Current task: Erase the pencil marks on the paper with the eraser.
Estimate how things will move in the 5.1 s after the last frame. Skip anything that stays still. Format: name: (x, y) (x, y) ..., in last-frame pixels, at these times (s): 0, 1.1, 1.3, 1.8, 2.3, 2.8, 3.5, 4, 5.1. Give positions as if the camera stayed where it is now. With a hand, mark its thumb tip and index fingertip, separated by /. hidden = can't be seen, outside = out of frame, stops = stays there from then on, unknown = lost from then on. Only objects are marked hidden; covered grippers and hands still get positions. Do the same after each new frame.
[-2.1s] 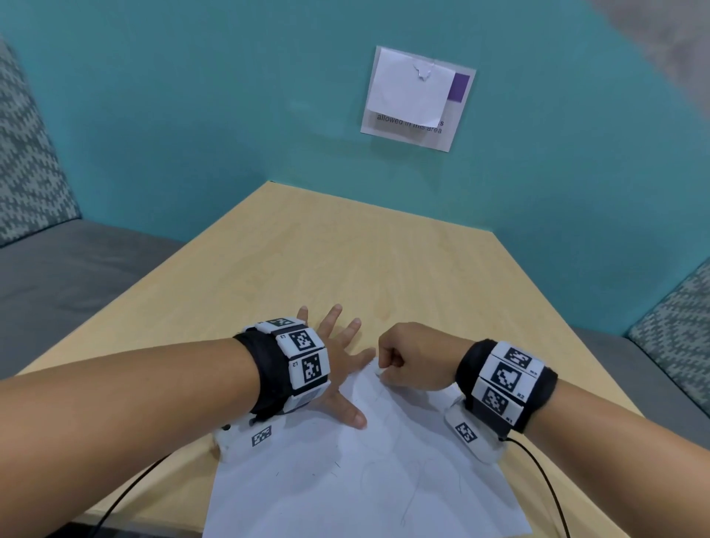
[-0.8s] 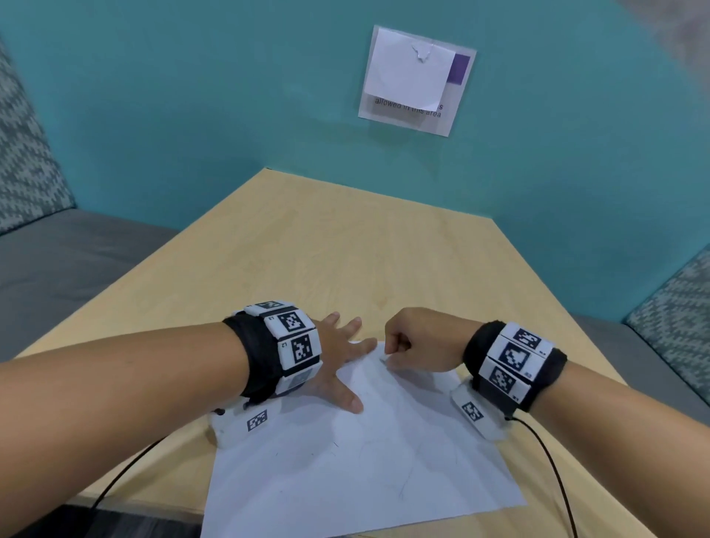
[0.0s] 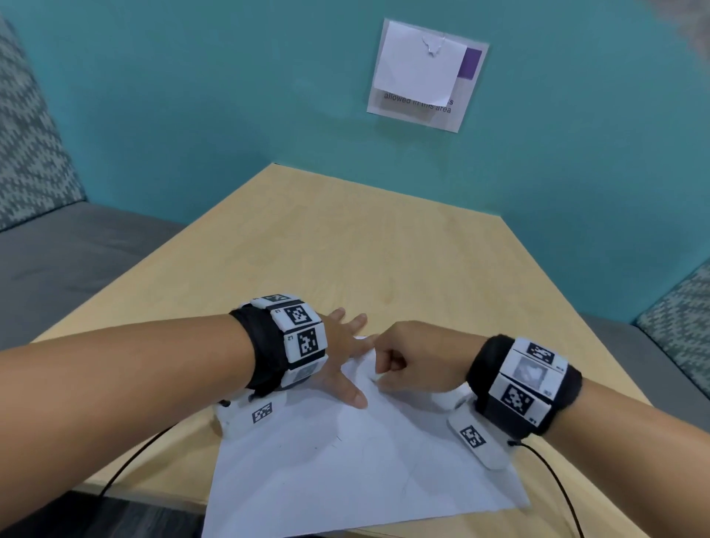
white paper sheet with pencil marks: (359, 424) (358, 421) (352, 406) (355, 405) (355, 403) stops
small white eraser: (375, 380) (384, 362) (384, 356) (371, 374) (363, 373) (359, 410) (375, 384) (369, 403) (381, 394)
left hand: (362, 404)/(386, 333) (360, 398)/(375, 331) (356, 408)/(370, 336) (347, 426)/(368, 346) (350, 425)/(370, 348) (349, 424)/(368, 342) (347, 422)/(365, 339) (346, 421)/(364, 338) (366, 437)/(398, 367)
right hand: (383, 377)/(390, 376) (386, 360)/(392, 359) (387, 353)/(391, 354) (374, 370)/(375, 369) (368, 371)/(371, 373) (367, 406)/(375, 403) (382, 384)/(391, 383) (378, 398)/(386, 400) (387, 394)/(389, 392)

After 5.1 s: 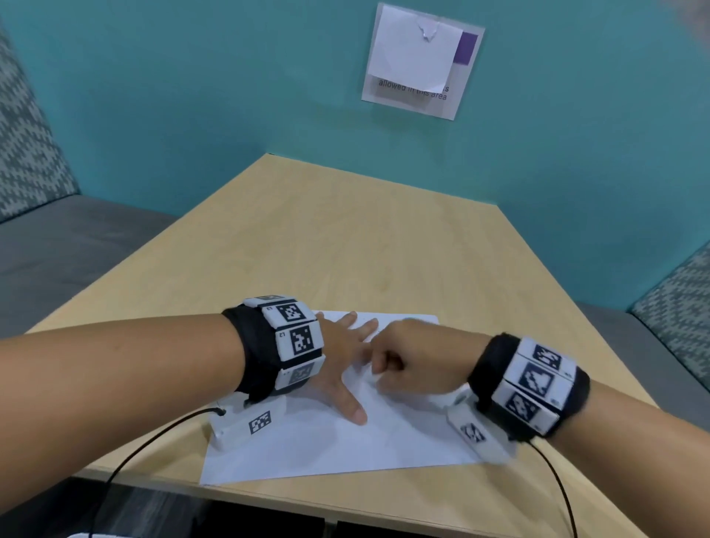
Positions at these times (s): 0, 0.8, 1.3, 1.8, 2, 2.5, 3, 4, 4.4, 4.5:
white paper sheet with pencil marks: (346, 386) (346, 384) (348, 383) (348, 384) (349, 384) (350, 380) (348, 375) (346, 369) stops
small white eraser: (375, 379) (374, 393) (390, 369) (384, 381) (382, 394) (395, 365) (391, 370) (362, 397) (388, 379) (378, 404)
left hand: (361, 421)/(392, 353) (362, 419)/(394, 343) (363, 419)/(390, 337) (361, 416)/(388, 336) (361, 418)/(388, 336) (363, 418)/(387, 334) (357, 419)/(379, 335) (339, 433)/(376, 349) (340, 431)/(369, 340) (340, 433)/(370, 339)
right hand: (381, 379)/(383, 377) (382, 392)/(384, 394) (395, 366)/(401, 367) (392, 379)/(402, 378) (391, 389)/(397, 388) (400, 365)/(405, 363) (394, 366)/(396, 365) (371, 391)/(372, 392) (393, 377)/(395, 376) (386, 398)/(389, 397)

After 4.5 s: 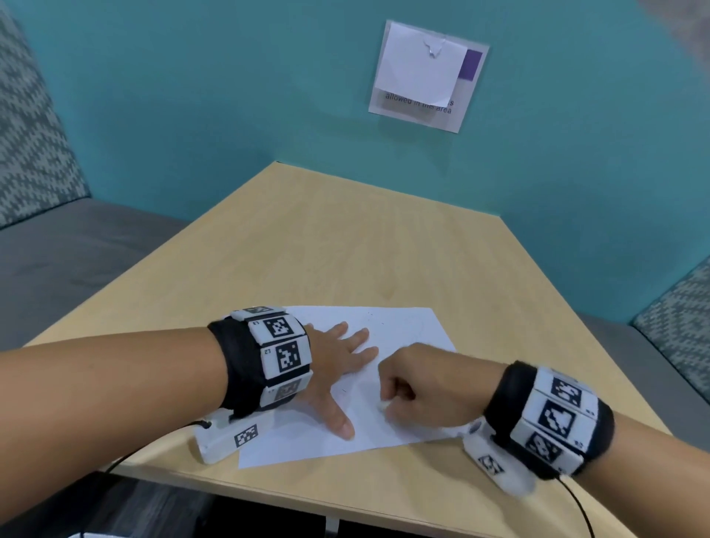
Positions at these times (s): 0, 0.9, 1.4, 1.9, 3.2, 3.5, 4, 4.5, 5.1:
white paper sheet with pencil marks: (351, 373) (350, 372) (349, 370) (351, 371) (349, 370) (349, 370) (349, 372) (324, 407) (325, 418)
small white eraser: (384, 407) (409, 376) (399, 409) (400, 421) (398, 426) (397, 424) (415, 387) (437, 361) (395, 345)
left hand: (345, 435)/(375, 344) (345, 431)/(373, 343) (378, 438)/(415, 372) (379, 437)/(417, 365) (376, 437)/(414, 364) (377, 437)/(417, 367) (373, 439)/(412, 355) (345, 491)/(396, 393) (371, 398)/(383, 330)
right hand: (392, 401)/(394, 400) (412, 374)/(418, 372) (406, 406)/(409, 403) (407, 418)/(412, 413) (405, 423)/(414, 417) (403, 422)/(412, 418) (422, 383)/(430, 381) (437, 360)/(443, 362) (397, 345)/(403, 346)

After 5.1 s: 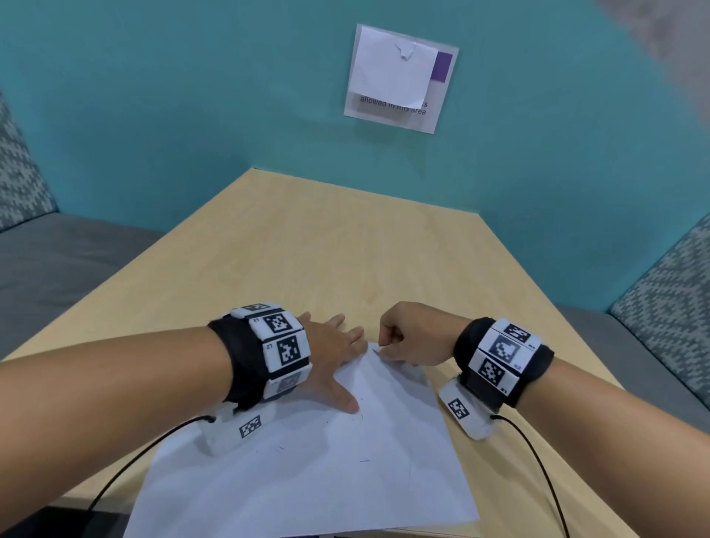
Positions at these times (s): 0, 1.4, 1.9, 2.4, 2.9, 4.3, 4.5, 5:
small white eraser: (378, 351) (376, 364) (382, 352) (377, 361) (375, 368) (381, 360) (382, 365) (391, 357)
left hand: (356, 407)/(366, 336) (357, 410)/(362, 339) (365, 409)/(385, 336) (364, 412)/(384, 340) (364, 411)/(381, 342) (375, 411)/(395, 337) (373, 412)/(394, 337) (375, 412)/(395, 332)
right hand: (381, 350)/(387, 350) (378, 361)/(383, 359) (385, 353)/(391, 350) (379, 363)/(389, 362) (379, 368)/(388, 366) (384, 360)/(393, 359) (386, 365)/(396, 365) (394, 358)/(401, 356)

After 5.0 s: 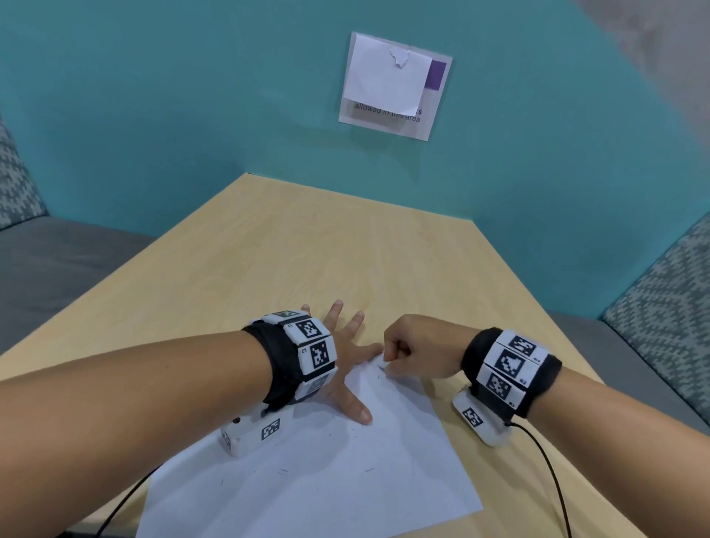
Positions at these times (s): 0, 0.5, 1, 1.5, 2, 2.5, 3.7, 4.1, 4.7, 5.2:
white paper sheet with pencil marks: (313, 440) (314, 440) (317, 440) (312, 440) (307, 429) (308, 427) stops
small white eraser: (383, 366) (392, 356) (381, 386) (389, 372) (381, 382) (370, 390) (388, 383) (393, 388) (395, 384) (390, 399)
left hand: (366, 423)/(388, 340) (364, 421)/(387, 340) (365, 421)/(392, 344) (365, 422)/(395, 341) (355, 435)/(380, 356) (356, 437)/(382, 361) (355, 431)/(376, 349) (354, 430)/(375, 349) (379, 436)/(407, 363) (377, 437)/(404, 366)
right hand: (386, 367)/(393, 365) (395, 357)/(402, 355) (386, 382)/(393, 382) (394, 373)/(401, 373) (383, 381)/(391, 380) (377, 388)/(382, 388) (391, 386)/(396, 384) (395, 387)/(400, 384) (400, 387)/(405, 386) (393, 399)/(398, 396)

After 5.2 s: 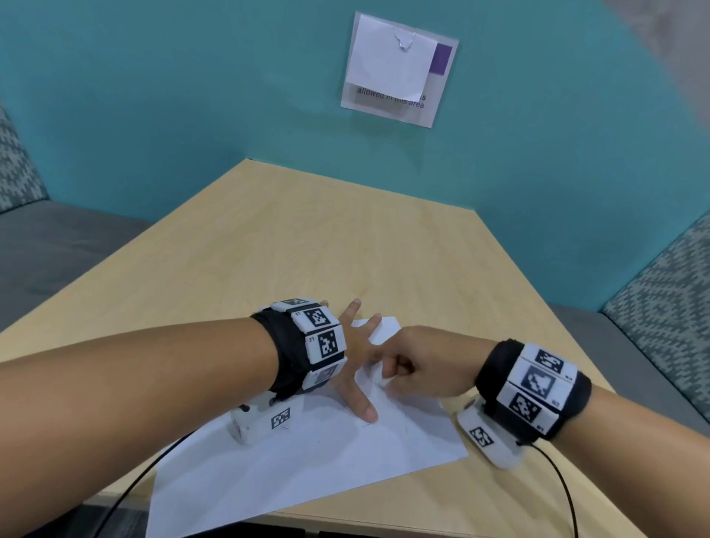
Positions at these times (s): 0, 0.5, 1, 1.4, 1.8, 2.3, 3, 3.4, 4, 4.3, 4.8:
white paper sheet with pencil marks: (305, 405) (307, 404) (307, 403) (306, 402) (306, 399) (303, 401) (305, 401) (303, 400) (301, 399) (308, 389) (309, 389)
small white eraser: (385, 383) (390, 381) (399, 372) (392, 391) (399, 370) (391, 389) (392, 352) (387, 364) (385, 400) (393, 388) (373, 418)
left hand: (371, 420)/(401, 351) (371, 418)/(400, 344) (370, 418)/(401, 339) (371, 417)/(403, 337) (369, 414)/(399, 337) (367, 416)/(397, 334) (367, 414)/(400, 332) (365, 414)/(397, 335) (365, 415)/(393, 334) (361, 437)/(392, 355) (359, 445)/(395, 370)
right hand: (388, 383)/(393, 381) (396, 379)/(401, 378) (404, 371)/(409, 372) (399, 391)/(406, 390) (401, 373)/(406, 371) (396, 388)/(404, 386) (394, 352)/(403, 352) (391, 364)/(398, 362) (391, 398)/(400, 393) (395, 388)/(403, 386) (387, 409)/(388, 410)

